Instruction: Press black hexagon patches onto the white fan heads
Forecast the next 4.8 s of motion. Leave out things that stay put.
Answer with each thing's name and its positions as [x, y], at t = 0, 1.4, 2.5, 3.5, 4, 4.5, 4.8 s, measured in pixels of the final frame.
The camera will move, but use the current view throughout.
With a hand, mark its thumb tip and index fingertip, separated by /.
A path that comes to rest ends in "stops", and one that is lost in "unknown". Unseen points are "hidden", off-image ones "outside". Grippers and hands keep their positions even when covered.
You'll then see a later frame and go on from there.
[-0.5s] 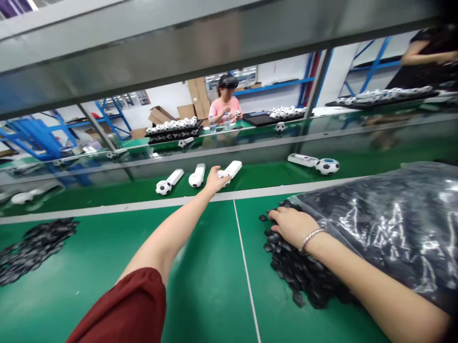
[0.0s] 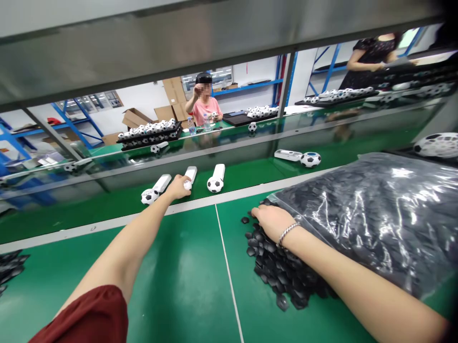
white fan with round head: [188, 181] [199, 274] stops
left hand: [189, 193]/[191, 182] [222, 283]/[212, 243] [221, 287]/[210, 245] [221, 285]/[211, 239] stops
right hand: [263, 217]/[257, 219] [253, 228]/[253, 229] [247, 237]/[246, 238] [218, 279]/[221, 280] [219, 274]/[218, 262] [217, 276]/[212, 250] [218, 277]/[213, 251]

